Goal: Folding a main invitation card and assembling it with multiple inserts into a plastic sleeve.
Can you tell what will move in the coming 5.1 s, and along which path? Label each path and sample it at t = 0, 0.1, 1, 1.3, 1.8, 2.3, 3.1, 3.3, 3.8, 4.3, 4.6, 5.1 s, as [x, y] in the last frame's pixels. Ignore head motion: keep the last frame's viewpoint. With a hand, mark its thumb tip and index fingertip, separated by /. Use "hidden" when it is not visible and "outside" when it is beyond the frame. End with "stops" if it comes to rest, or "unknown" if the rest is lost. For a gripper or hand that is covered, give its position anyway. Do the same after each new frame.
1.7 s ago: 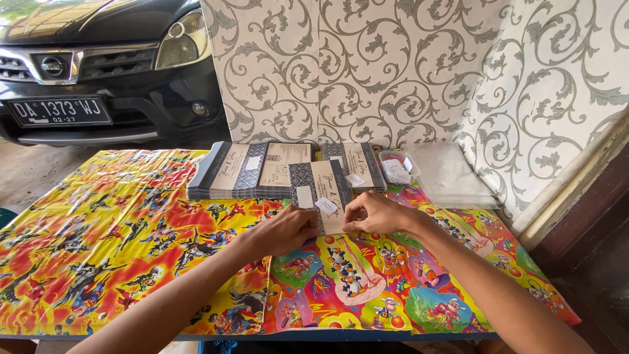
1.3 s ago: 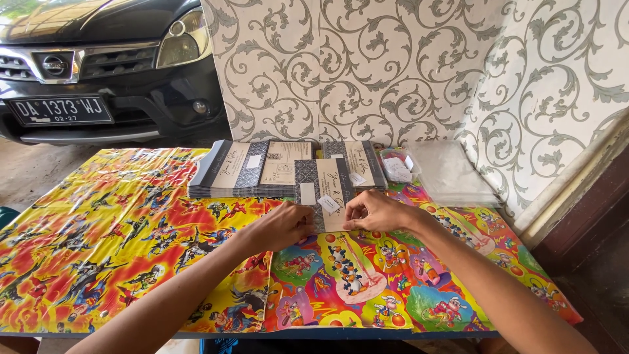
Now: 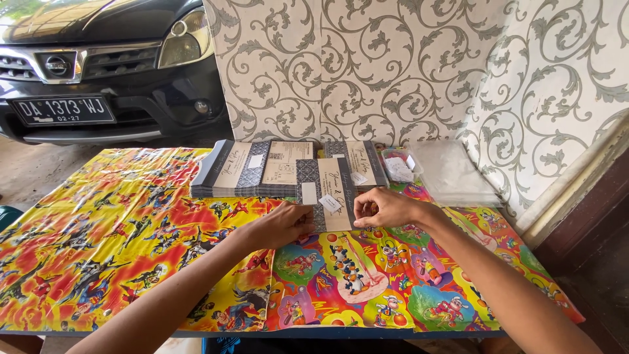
invitation card in clear plastic sleeve: [328, 193] [329, 193] [329, 193] [329, 194] [330, 192] [331, 191] [331, 192] [331, 192] [332, 192] [333, 166] [324, 190] [324, 196]
left hand: [315, 227]/[305, 231] [316, 227]/[305, 231] [314, 228]/[306, 232] [312, 230]/[305, 230] [314, 232]/[308, 220] [304, 229]/[312, 223] [298, 224]/[299, 228] [296, 215]/[293, 221] [299, 212]/[299, 198] [298, 180]/[289, 173] [288, 172]/[294, 176] [286, 179]/[290, 193]
right hand: [356, 227]/[360, 225] [354, 226]/[359, 224] [355, 224]/[364, 227] [351, 225]/[363, 228] [353, 226]/[347, 218] [354, 227]/[346, 233] [365, 213]/[367, 224] [367, 205]/[371, 219] [353, 198]/[364, 187] [361, 175]/[364, 166] [354, 186]/[353, 177] [352, 178]/[348, 191]

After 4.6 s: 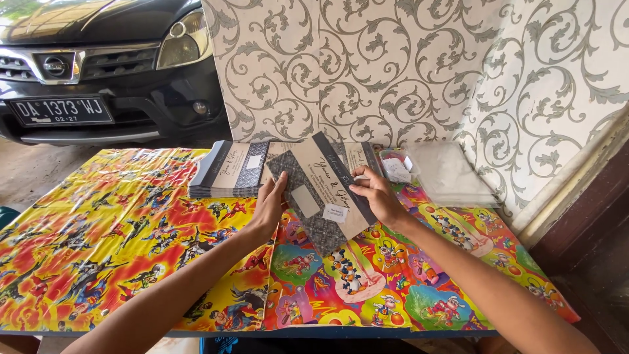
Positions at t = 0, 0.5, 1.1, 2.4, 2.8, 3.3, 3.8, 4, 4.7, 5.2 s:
invitation card in clear plastic sleeve: [321, 191] [322, 197] [319, 165] [314, 178] [311, 192] [311, 194] [311, 188] [309, 191] [331, 169] [345, 162]
left hand: [286, 173]/[292, 176] [284, 179]/[288, 194] [260, 168]/[262, 172] [281, 189]/[284, 179] [273, 190]/[268, 174] [271, 191]/[275, 179] [267, 189]/[271, 180] [264, 187]/[269, 179] [263, 185]/[270, 178] [305, 201]/[303, 190]
right hand: [351, 186]/[350, 178] [349, 179]/[346, 191] [362, 174]/[365, 174] [367, 171]/[372, 146] [360, 190]/[353, 193] [346, 199]/[353, 203] [345, 201]/[350, 203] [341, 209]/[344, 209] [354, 185]/[357, 186] [367, 175]/[358, 178]

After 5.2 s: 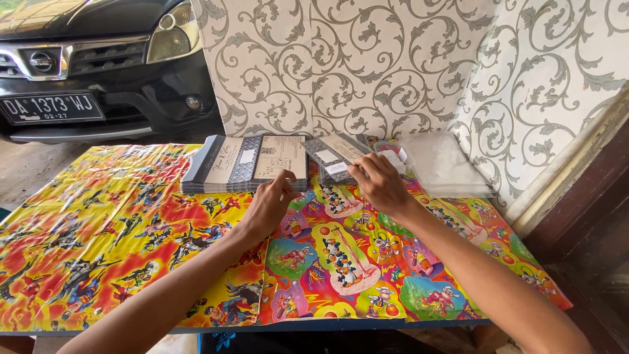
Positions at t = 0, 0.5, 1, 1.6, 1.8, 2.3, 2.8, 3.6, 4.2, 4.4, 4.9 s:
left hand: [298, 196]/[297, 184] [303, 209]/[297, 205] [304, 208]/[298, 206] [303, 208]/[297, 207] [304, 208]/[298, 206] [304, 209]/[297, 206] [280, 189]/[280, 176] [281, 171]/[273, 171] [284, 181]/[278, 170] [271, 186]/[279, 175] [267, 187]/[277, 178]
right hand: [362, 168]/[352, 171] [357, 184]/[347, 183] [353, 187]/[345, 181] [356, 184]/[348, 177] [359, 182]/[350, 175] [354, 183]/[355, 175] [357, 185]/[353, 174] [360, 176]/[347, 167] [360, 188]/[346, 181] stops

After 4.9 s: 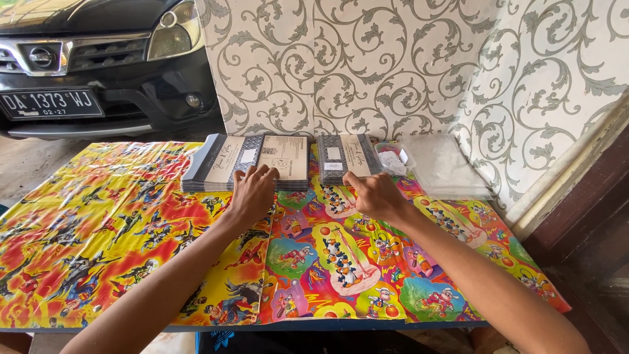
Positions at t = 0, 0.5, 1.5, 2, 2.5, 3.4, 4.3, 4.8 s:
navy and cream foldable invitation card: [246, 157] [247, 158] [252, 164] [270, 157] [313, 165] [336, 176] [314, 178] [319, 185]
left hand: [267, 187]/[277, 178] [263, 186]/[281, 171] [271, 183]/[276, 179] [274, 189]/[284, 184] [301, 204]/[303, 212] [313, 263]/[319, 201] [308, 195]/[326, 191] [292, 188]/[314, 182]
right hand: [360, 190]/[345, 180] [361, 190]/[346, 183] [365, 183]/[354, 180] [372, 152]/[367, 161] [366, 156]/[363, 148] [353, 173]/[354, 154] [351, 180]/[335, 157] [354, 176]/[335, 163]

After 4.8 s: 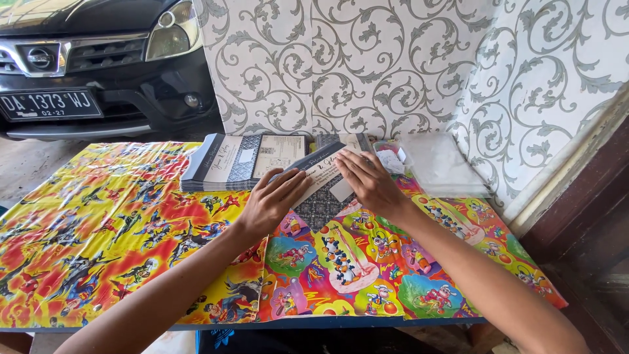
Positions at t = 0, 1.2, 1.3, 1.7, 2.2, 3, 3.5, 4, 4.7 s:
left hand: [292, 187]/[314, 181] [300, 191]/[317, 186] [302, 193]/[319, 187] [301, 192]/[317, 188] [302, 193]/[317, 188] [294, 195]/[316, 189] [291, 196]/[317, 189] [275, 185]/[279, 158] [290, 173]/[296, 187]
right hand: [354, 175]/[335, 162] [354, 172]/[343, 168] [354, 172]/[344, 168] [351, 174]/[342, 171] [353, 177]/[339, 172] [357, 178]/[339, 174] [352, 179]/[340, 174] [355, 170]/[341, 158] [359, 176]/[331, 170]

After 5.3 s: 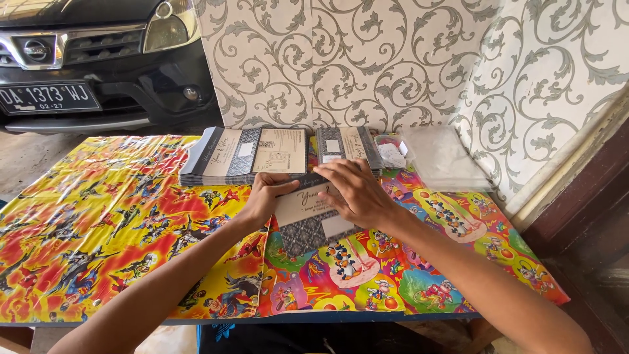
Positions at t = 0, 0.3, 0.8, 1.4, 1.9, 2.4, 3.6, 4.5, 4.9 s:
navy and cream foldable invitation card: [316, 210] [335, 217] [336, 217] [334, 217] [335, 216] [332, 223] [337, 222] [335, 230] [334, 229]
left hand: [300, 184]/[299, 197] [307, 189]/[309, 203] [309, 181]/[307, 198] [304, 181]/[301, 198] [304, 180]/[300, 197] [301, 191]/[298, 214] [302, 187]/[296, 204] [302, 195]/[295, 213] [302, 195]/[295, 213]
right hand: [320, 197]/[315, 173] [326, 183]/[330, 185] [331, 175]/[347, 191] [334, 179]/[356, 199] [331, 182]/[359, 198] [324, 187]/[351, 198] [327, 183]/[341, 193] [322, 194]/[339, 203] [323, 194]/[340, 204]

